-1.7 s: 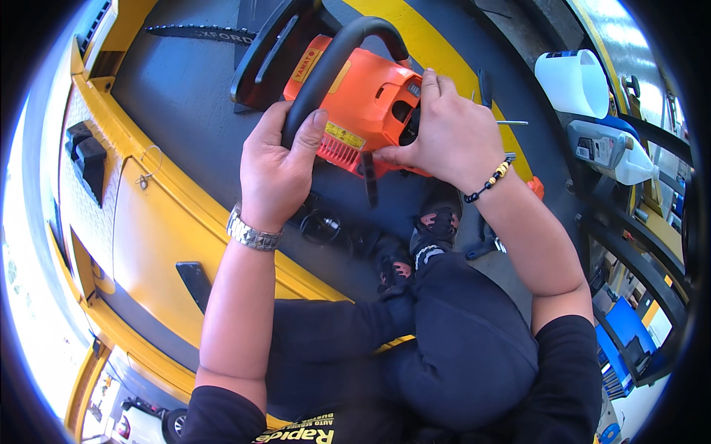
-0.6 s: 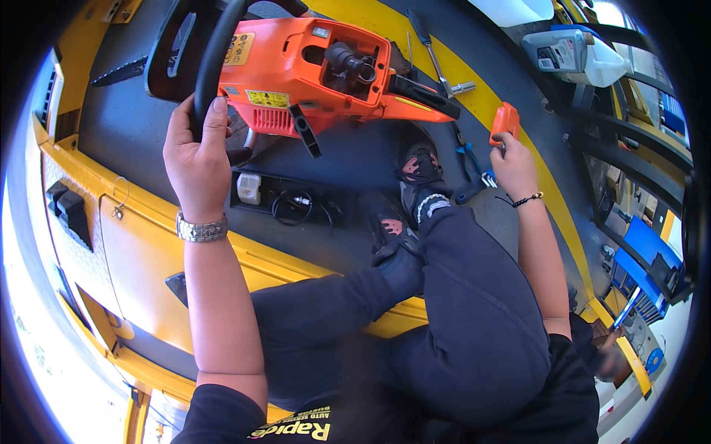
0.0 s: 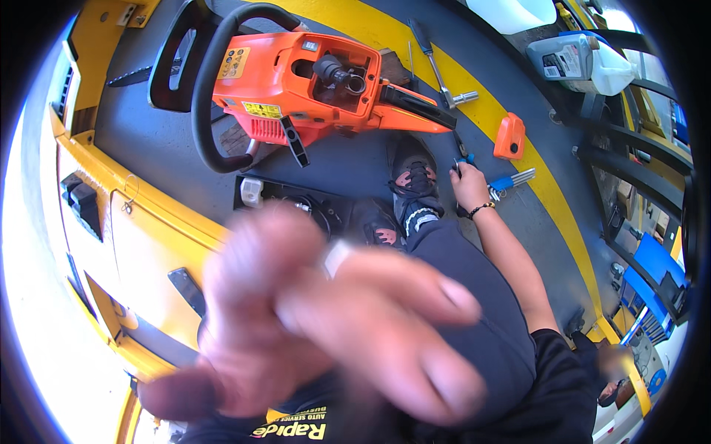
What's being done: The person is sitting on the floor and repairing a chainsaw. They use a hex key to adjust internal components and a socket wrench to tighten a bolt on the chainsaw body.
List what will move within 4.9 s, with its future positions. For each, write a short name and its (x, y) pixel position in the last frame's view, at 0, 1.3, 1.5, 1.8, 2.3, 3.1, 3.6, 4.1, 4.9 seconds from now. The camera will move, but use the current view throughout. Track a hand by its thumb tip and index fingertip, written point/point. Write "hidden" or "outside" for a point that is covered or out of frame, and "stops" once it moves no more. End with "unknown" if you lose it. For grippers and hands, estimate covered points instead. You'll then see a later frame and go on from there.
spark plug: hidden hidden hidden hidden hidden (379, 178) (380, 175) (355, 155) (335, 59)
left hand: (158, 369)/(310, 193) (299, 225)/(305, 212) (305, 207)/(307, 198) (307, 211)/(310, 206) (302, 209)/(304, 204) (364, 183)/(371, 172) (368, 196)/(361, 166) (343, 171)/(336, 150) (369, 174)/(366, 138)
right hand: (454, 173)/(459, 170) (466, 129)/(469, 120) (458, 131)/(459, 125) (449, 132)/(448, 126) (466, 120)/(468, 111) (389, 186)/(381, 168) (390, 171)/(381, 172) (370, 156)/(360, 140) (346, 65)/(346, 60)

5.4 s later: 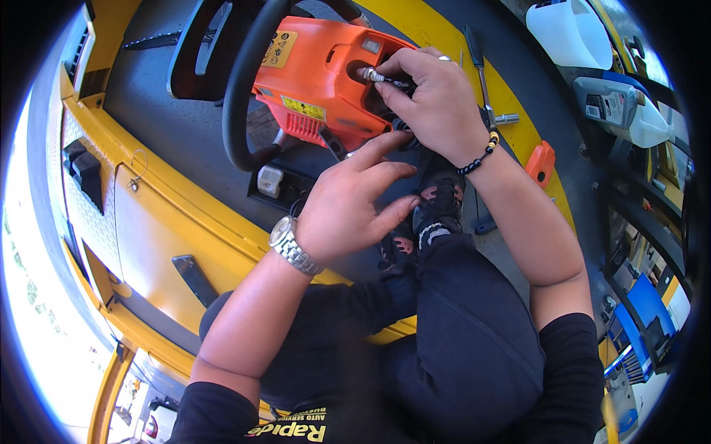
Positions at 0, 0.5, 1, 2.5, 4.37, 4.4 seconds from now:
spark plug: (374, 77) (371, 75) (361, 76) (389, 84) (355, 82) (356, 81)
left hand: (408, 205)/(410, 173) (407, 205)/(408, 174) (406, 202)/(405, 175) (426, 212)/(426, 180) (397, 204)/(399, 176) (395, 204)/(398, 175)
right hand: (384, 83)/(389, 76) (380, 84)/(385, 72) (375, 83)/(384, 80) (396, 95)/(408, 84) (362, 87)/(374, 87) (361, 87)/(374, 88)

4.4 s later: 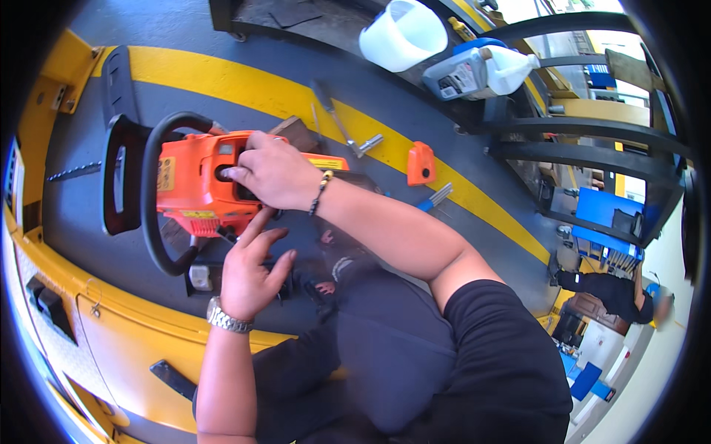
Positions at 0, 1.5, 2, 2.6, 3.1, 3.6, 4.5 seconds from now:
right hand: (233, 176)/(244, 172) (240, 170)/(253, 164) (237, 170)/(249, 162) (236, 169)/(249, 163) (240, 162)/(255, 148) (425, 180)/(428, 181) (367, 135)/(368, 136)

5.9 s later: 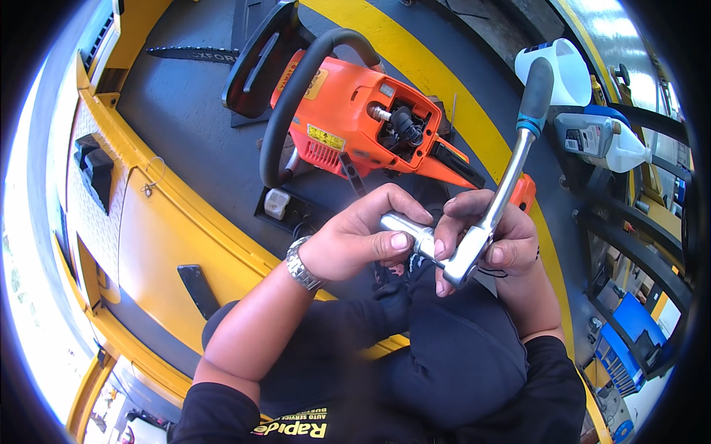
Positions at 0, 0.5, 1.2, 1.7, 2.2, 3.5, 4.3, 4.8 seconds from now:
orange chainsaw: (347, 113) (347, 113) (347, 113) (347, 113) (358, 104) (336, 107) stops
ratchet socket wrench with grey and teal grip: (511, 172) (515, 187) (526, 171) (494, 135) (551, 146) (438, 70) (438, 70) (396, 123)
left hand: (401, 240)/(420, 215) (397, 240)/(414, 221) (401, 244)/(414, 225) (408, 211)/(405, 199) (391, 150)/(404, 126) (396, 193)/(399, 171) (399, 189)/(404, 168) (399, 187)/(403, 165)
right hand: (511, 258)/(448, 208) (484, 258)/(456, 246) (474, 258)/(457, 210) (437, 198)/(442, 183) (478, 175)/(484, 159) (432, 107)/(427, 94) (436, 102)/(438, 119) (411, 137)/(427, 128)

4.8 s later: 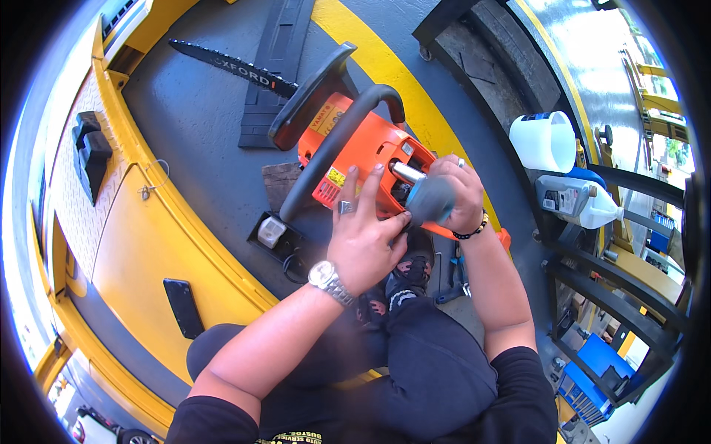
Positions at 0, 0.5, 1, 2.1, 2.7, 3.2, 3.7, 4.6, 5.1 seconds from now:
orange chainsaw: (355, 150) (357, 151) (366, 161) (371, 177) (371, 174) (362, 171) (357, 174) (361, 165) (360, 165)
ratchet socket wrench with grey and teal grip: (435, 196) (465, 161) (440, 161) (412, 160) (413, 144) (436, 145) (413, 164) (447, 135) (459, 128)
left hand: (399, 236)/(406, 217) (401, 237)/(407, 218) (422, 187)/(400, 126) (424, 174)/(407, 90) (425, 144)/(391, 110) (410, 138)/(395, 104) (354, 147)/(336, 120) (340, 145)/(315, 151) (344, 147)/(320, 156)
right hand: (423, 196)/(435, 188) (437, 170)/(440, 183) (418, 174)/(420, 154) (399, 170)/(397, 158) (401, 160)/(396, 156) (408, 145)/(429, 101) (385, 159)/(408, 130) (418, 118)/(424, 105) (437, 102)/(442, 95)

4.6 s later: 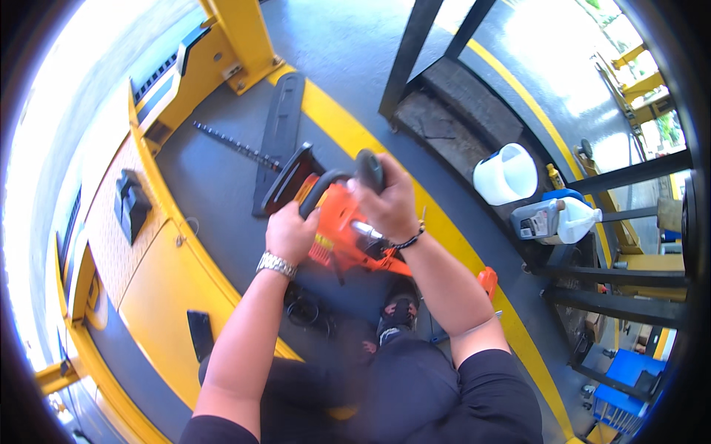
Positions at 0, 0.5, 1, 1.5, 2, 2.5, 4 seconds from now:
ratchet socket wrench with grey and teal grip: (375, 191) (383, 184) (378, 199) (469, 241) (437, 275) (437, 286) (437, 286)
left hand: (318, 211)/(303, 217) (321, 212)/(307, 220) (321, 207)/(306, 214) (309, 216)/(298, 196) (275, 310)/(263, 300) (236, 363)/(223, 341) unknown
right hand: (352, 183)/(358, 174) (363, 170)/(369, 164) (370, 214)/(363, 222) (464, 251)/(456, 255) (440, 280)/(447, 279) (474, 423)/(475, 392) outside

